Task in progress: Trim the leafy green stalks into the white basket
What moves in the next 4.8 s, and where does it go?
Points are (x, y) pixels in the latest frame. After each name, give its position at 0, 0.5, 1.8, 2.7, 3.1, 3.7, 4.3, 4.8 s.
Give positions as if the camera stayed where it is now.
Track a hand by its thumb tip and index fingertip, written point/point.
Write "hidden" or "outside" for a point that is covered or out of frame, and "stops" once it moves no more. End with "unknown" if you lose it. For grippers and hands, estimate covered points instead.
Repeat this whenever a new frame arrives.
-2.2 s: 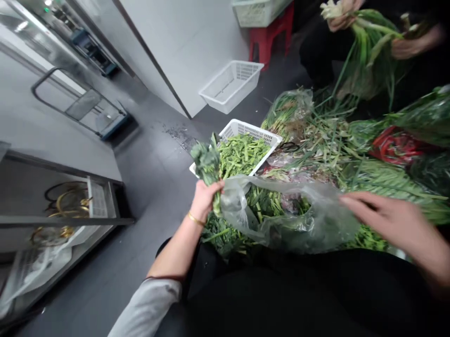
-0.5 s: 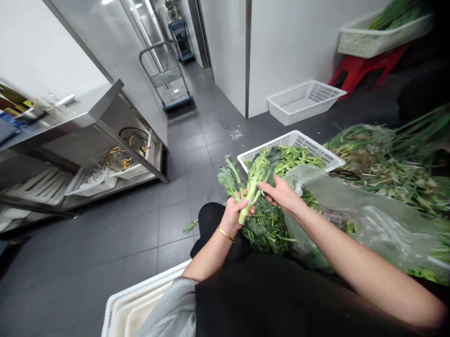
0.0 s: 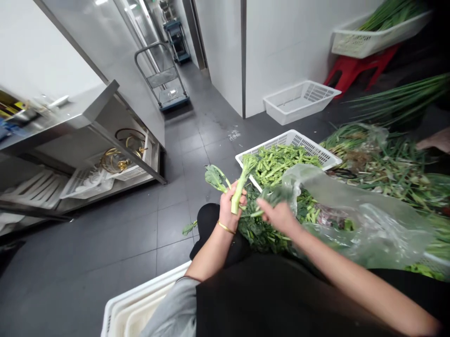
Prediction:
bunch of leafy broccolini stalks: (238, 184) (230, 189) (244, 195) (247, 193) (250, 198) (251, 200) (257, 197) (264, 144)
left hand: (237, 186)/(241, 183) (236, 188)/(241, 191) (249, 196)/(255, 200) (262, 207)/(255, 201) (262, 209)/(256, 204) (251, 199)/(261, 204) (263, 204)/(262, 201) (268, 141)/(268, 147)
right hand: (256, 204)/(260, 217) (249, 217)/(253, 222) (255, 224)/(256, 227) (258, 193)/(264, 200) (263, 183)/(272, 194) (269, 189)/(270, 192) (268, 192)/(272, 197) unknown

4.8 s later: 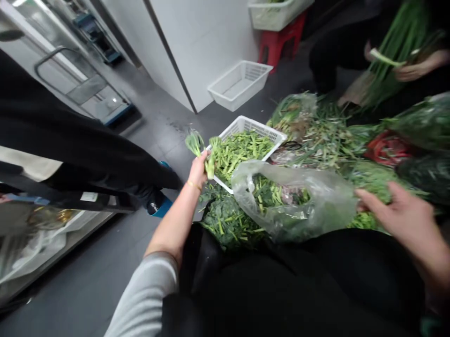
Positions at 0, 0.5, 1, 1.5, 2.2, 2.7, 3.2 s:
bunch of leafy broccolini stalks: (205, 155) (225, 174) (183, 219) (192, 226) (197, 230) (183, 223) (198, 220)
left hand: (208, 152)/(210, 157) (224, 180)/(219, 186) (185, 216)/(193, 219) (185, 228)/(199, 229) (189, 229)/(203, 234) (184, 221)/(190, 221) (196, 227)/(200, 221)

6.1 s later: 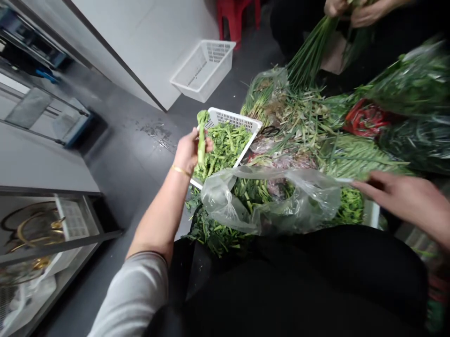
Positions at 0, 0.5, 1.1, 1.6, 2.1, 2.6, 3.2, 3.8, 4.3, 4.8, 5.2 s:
clear plastic bag of greens: (271, 199) (267, 197) (256, 192) (252, 201) (256, 242) (269, 241) stops
bunch of leafy broccolini stalks: hidden hidden hidden (255, 206) (239, 238) (197, 320) (207, 288) (175, 284) (152, 315) (139, 310) (135, 325)
left hand: (192, 125)/(202, 131) (214, 199)/(210, 198) (204, 202)/(205, 208) (208, 204)/(211, 211) (199, 280)/(208, 261) (184, 320)/(201, 278) (222, 320)/(217, 266) (168, 299)/(173, 280) (155, 323)/(165, 307) (123, 335)/(152, 320) outside/(144, 333)
right hand: (334, 182)/(351, 190) (260, 195)/(265, 194) (260, 211)/(264, 206) (263, 216)/(259, 216) unknown

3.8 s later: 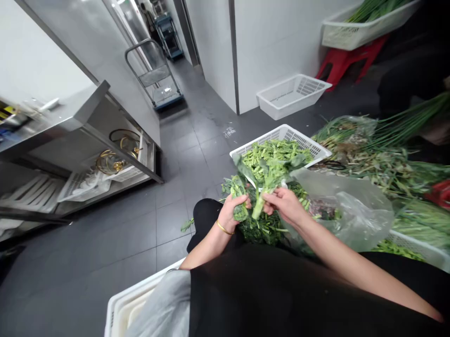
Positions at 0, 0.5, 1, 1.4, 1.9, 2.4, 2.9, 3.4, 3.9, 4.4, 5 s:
bunch of leafy broccolini stalks: (253, 192) (228, 201) (231, 189) (220, 198) (224, 190) (231, 196) (230, 198) (228, 196) (233, 200) (229, 199) (242, 205)
left hand: (245, 197)/(244, 194) (233, 204)/(236, 203) (217, 196)/(226, 205) (213, 205)/(217, 210) (230, 204)/(232, 207) (241, 209)/(239, 211) (235, 208)/(238, 212) (226, 205)/(229, 210) (228, 208)/(232, 212) (225, 204)/(228, 210) (246, 194)/(251, 194)
right hand: (262, 195)/(268, 199) (237, 193)/(246, 197) (237, 185)/(243, 194) (240, 207)/(249, 207) (244, 205)/(251, 206) (246, 196)/(255, 206) (247, 207)/(248, 206) (248, 204)/(250, 206) (245, 197)/(252, 205) (246, 199)/(254, 207) (272, 164)/(273, 174)

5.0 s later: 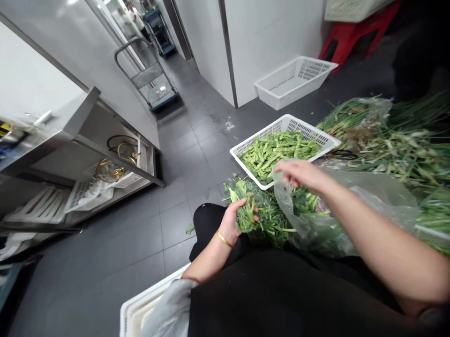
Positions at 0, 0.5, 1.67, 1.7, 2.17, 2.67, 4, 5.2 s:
bunch of leafy broccolini stalks: (244, 212) (240, 202) (232, 201) (232, 201) (230, 202) (243, 210) (255, 196) (244, 197)
left hand: (247, 200)/(253, 199) (247, 201)/(246, 207) (234, 201)/(235, 201) (235, 202)/(236, 203) (229, 197)/(239, 203) (244, 203)/(247, 209) (265, 199)/(262, 193) (239, 196)/(243, 205)
right hand: (274, 165)/(276, 175) (252, 216)/(257, 220) (253, 218)/(263, 220) (253, 216)/(261, 215) (243, 244)/(243, 238) (244, 213)/(252, 217) unknown

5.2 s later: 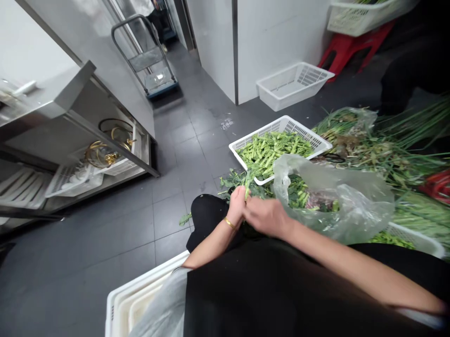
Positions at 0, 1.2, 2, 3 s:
bunch of leafy broccolini stalks: (247, 185) (249, 184) (274, 190) (255, 187)
left hand: (244, 183)/(246, 193) (246, 189)/(250, 198) (263, 207)/(260, 211) (255, 183)/(264, 190)
right hand: (244, 209)/(249, 213) (254, 184)/(260, 191) (267, 178)/(273, 188) (258, 192)/(263, 199)

